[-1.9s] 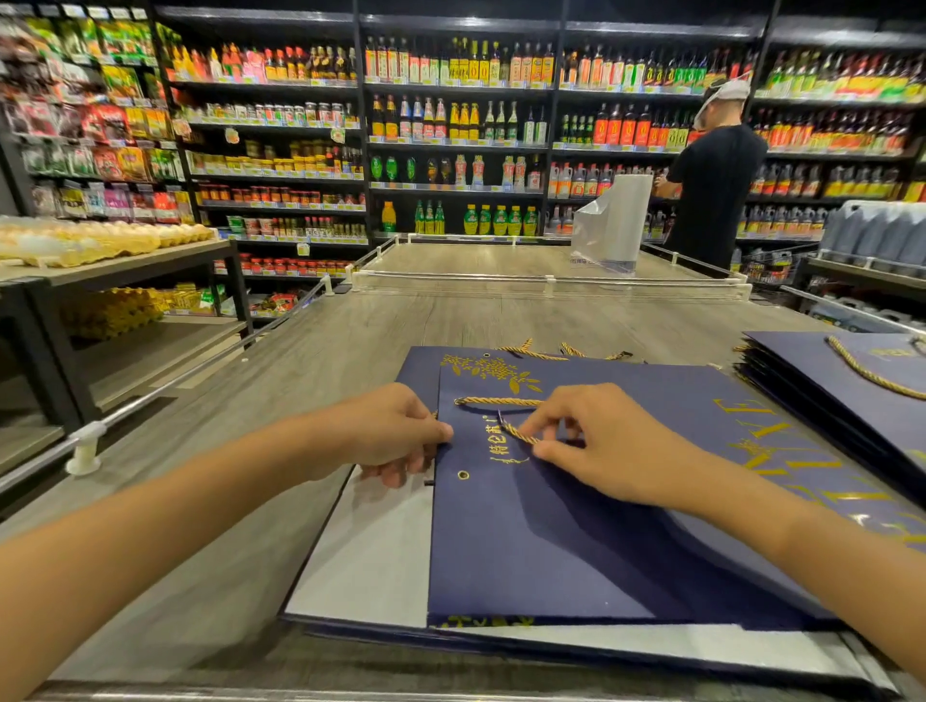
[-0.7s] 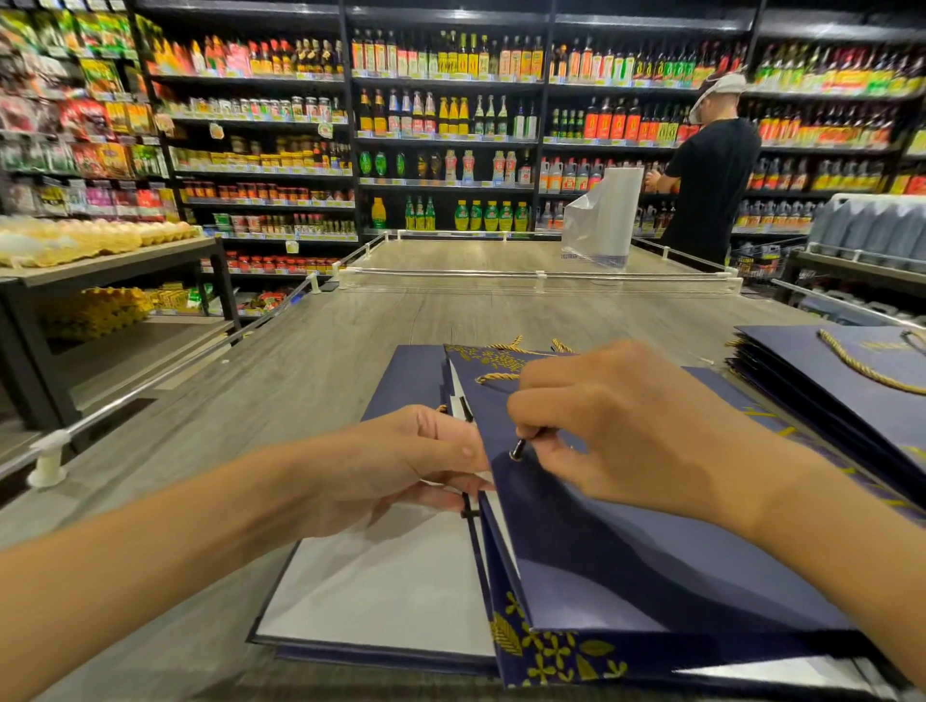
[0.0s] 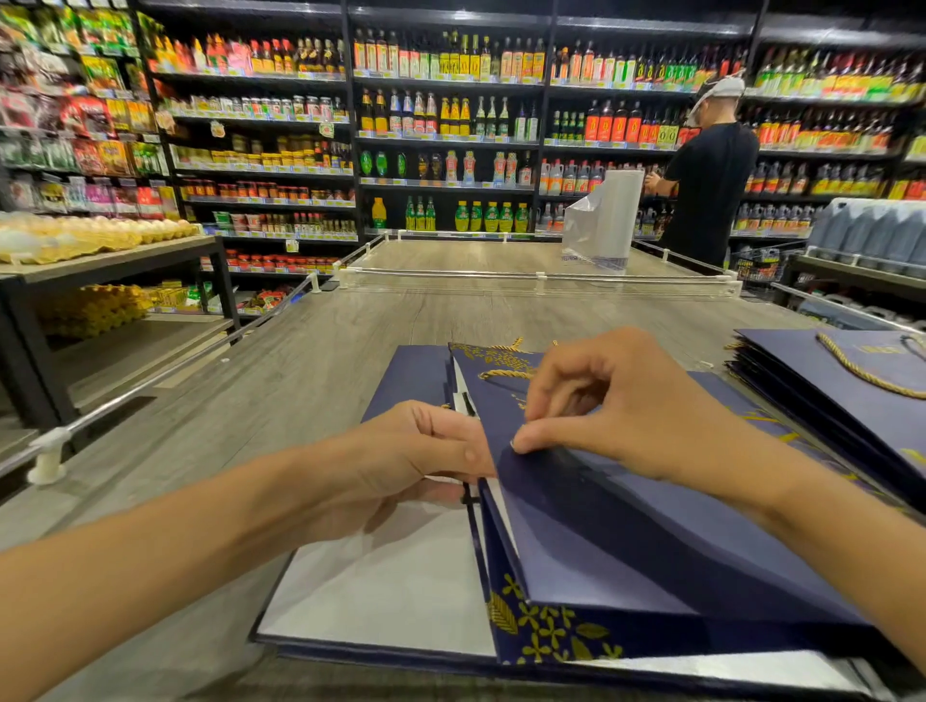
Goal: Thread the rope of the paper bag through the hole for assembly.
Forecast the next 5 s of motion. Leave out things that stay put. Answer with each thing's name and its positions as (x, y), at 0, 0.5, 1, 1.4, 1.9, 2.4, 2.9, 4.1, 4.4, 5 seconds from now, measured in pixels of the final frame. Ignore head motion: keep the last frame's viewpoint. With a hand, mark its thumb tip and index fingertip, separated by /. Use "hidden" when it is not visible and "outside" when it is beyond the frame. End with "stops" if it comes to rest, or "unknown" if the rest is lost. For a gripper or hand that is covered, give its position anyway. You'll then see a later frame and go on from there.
navy paper gift bag with gold rope handles: (687, 507) (673, 518) (686, 502) (690, 507) (673, 507) (668, 500) (662, 491) (857, 306) outside outside
left hand: (493, 469)/(507, 468) (512, 511)/(509, 486) (505, 462)/(520, 473) (501, 430)/(479, 460) (515, 432)/(507, 430) (501, 415)/(523, 424) (470, 419)/(470, 426) (782, 314)/(674, 260) outside/(865, 314) outside/(900, 379)
right hand: (509, 446)/(529, 429) (503, 476)/(495, 466) (516, 448)/(520, 434) (520, 443)/(521, 428) (500, 416)/(503, 420) (521, 410)/(506, 404) (527, 442)/(537, 452) outside outside outside

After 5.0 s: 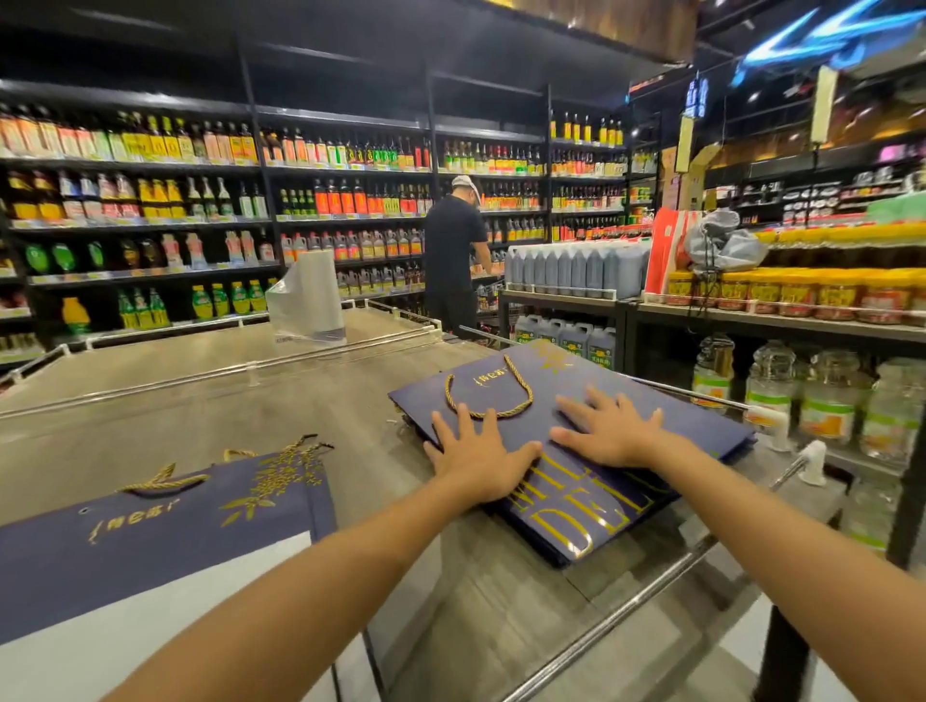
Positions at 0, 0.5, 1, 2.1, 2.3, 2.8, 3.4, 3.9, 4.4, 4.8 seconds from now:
navy paper gift bag with gold rope handles: (567, 431) (568, 431) (500, 415) stops
navy paper gift bag with gold rope handles: (159, 593) (159, 593) (138, 674) (261, 626) (250, 630) (259, 590) (297, 651) (259, 644) (288, 628) (299, 638)
left hand: (541, 441)/(490, 402) (520, 466)/(487, 422) (120, 649)/(131, 567) outside outside outside outside outside outside outside
right hand: (545, 430)/(557, 396) (554, 430)/(563, 407) (234, 538)/(277, 528) (126, 588)/(165, 583) (42, 665)/(97, 637) (150, 581)/(187, 564) (23, 618)/(0, 638) (21, 588)/(41, 589) (204, 546)/(169, 545) (29, 665)/(29, 671)

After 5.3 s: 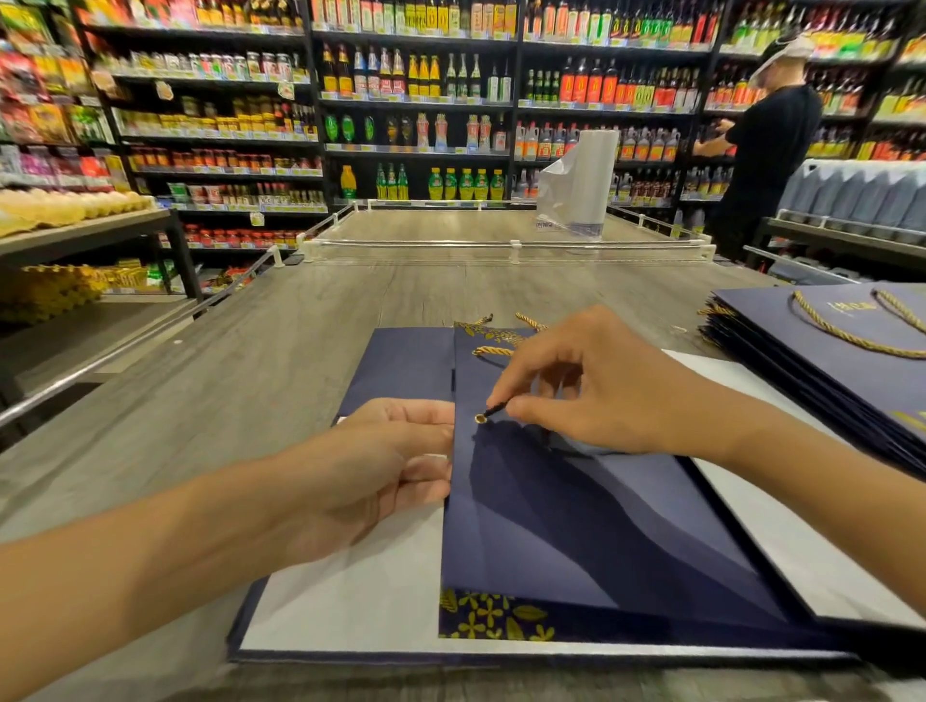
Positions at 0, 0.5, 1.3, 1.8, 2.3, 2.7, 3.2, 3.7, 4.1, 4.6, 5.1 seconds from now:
navy paper gift bag with gold rope handles: (666, 492) (666, 495) (667, 499) (671, 492) (662, 493) (676, 493) (676, 497) (623, 481) (596, 343) (622, 248) (646, 117)
left hand: (478, 442)/(506, 432) (478, 425)/(508, 434) (483, 426)/(492, 426) (484, 431)/(492, 453) (497, 428)/(493, 429) (497, 401)/(510, 411) (490, 424)/(503, 436) (429, 356)/(437, 374) (368, 337)/(385, 318) (422, 297)/(415, 319) (421, 201)/(449, 188)
right hand: (498, 405)/(483, 409) (514, 391)/(493, 406) (482, 413)/(469, 403) (502, 414)/(486, 402) (488, 411)/(493, 413) (498, 406)/(491, 399) (499, 417)/(492, 410) (481, 534)/(416, 351) (512, 353)/(468, 333) (681, 136)/(657, 149) (549, 260)/(582, 111)

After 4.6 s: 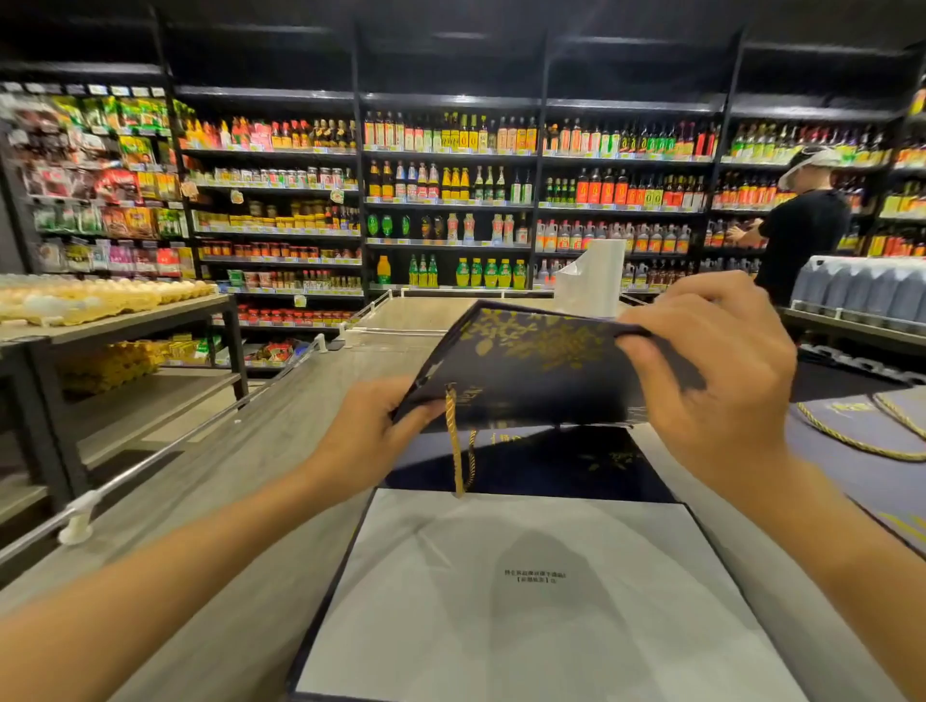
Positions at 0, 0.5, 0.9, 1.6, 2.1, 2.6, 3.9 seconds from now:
navy paper gift bag with gold rope handles: (608, 369) (617, 281) (644, 493) (619, 553) (618, 563) (633, 568) (655, 567)
left hand: (451, 397)/(445, 414) (455, 333)/(475, 324) (480, 439)/(504, 441) (454, 501)/(440, 507) (456, 506)/(430, 517) (445, 471)/(468, 487) (504, 523)/(521, 527)
right hand: (636, 304)/(625, 305) (550, 376)/(570, 276) (517, 462)/(471, 398) (595, 448)/(568, 430) (638, 670)/(605, 618) (510, 508)/(509, 507) (522, 499)/(511, 497)

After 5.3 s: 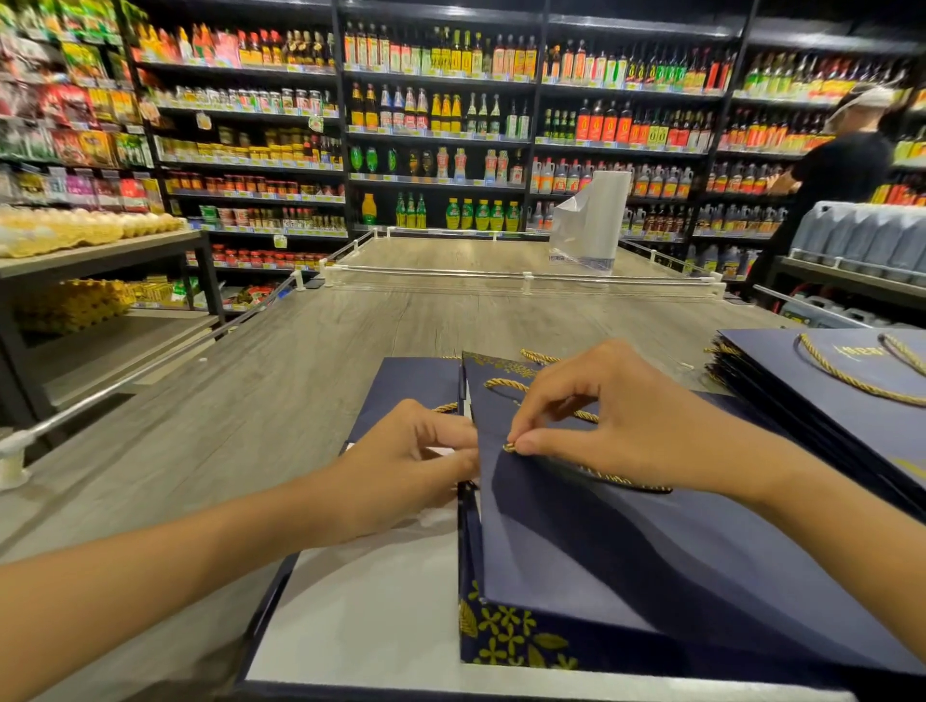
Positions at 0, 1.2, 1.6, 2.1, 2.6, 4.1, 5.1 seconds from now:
navy paper gift bag with gold rope handles: hidden (591, 431) (788, 307) outside outside outside outside
navy paper gift bag with gold rope handles: (391, 586) (391, 586) (391, 586) (391, 586) (391, 586) (578, 500) (450, 573)
left hand: (504, 449)/(522, 462) (350, 309)/(384, 322) (626, 285)/(555, 284) (872, 372)/(827, 346) (917, 426)/(857, 352) (549, 435)/(538, 383) (419, 493)/(480, 458)
right hand: (509, 438)/(505, 447) (689, 372)/(689, 370) (845, 331)/(847, 326) outside outside (663, 383)/(704, 410) (647, 516)/(654, 525)

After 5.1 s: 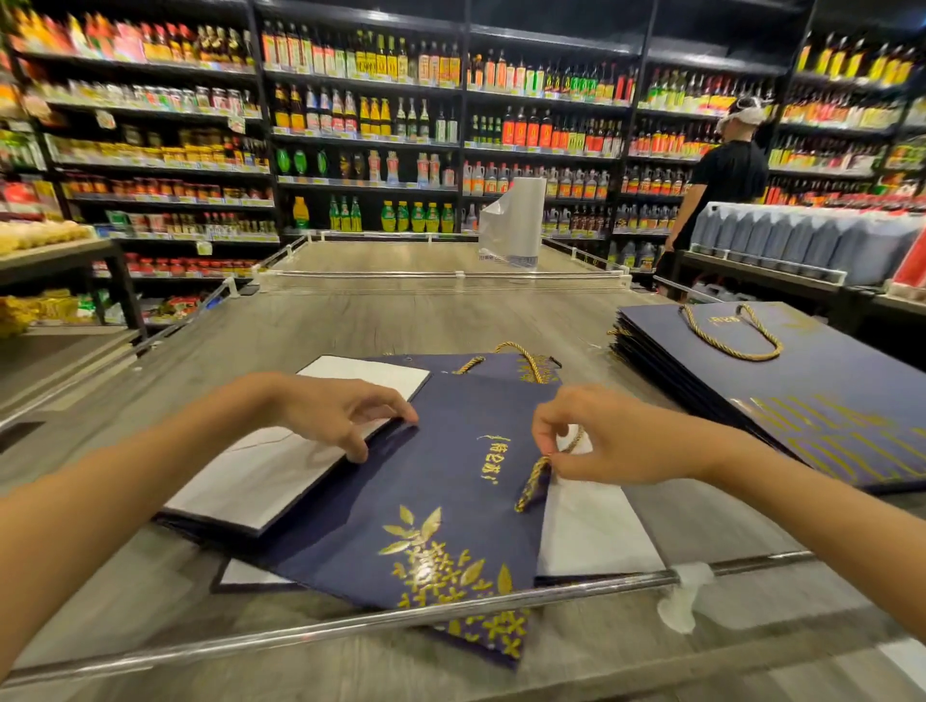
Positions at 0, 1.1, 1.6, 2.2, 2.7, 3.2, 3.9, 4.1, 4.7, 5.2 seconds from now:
navy paper gift bag with gold rope handles: (383, 485) (377, 449) (358, 455) (369, 412) (375, 415) (392, 405) stops
right hand: (548, 458)/(551, 462) (514, 375)/(521, 382) (426, 287)/(433, 291) (497, 410)/(494, 414) (502, 435)/(510, 438) (497, 422)/(487, 422) (494, 412)/(498, 426) (501, 408)/(500, 421) (503, 402)/(502, 418) (486, 413)/(464, 422)

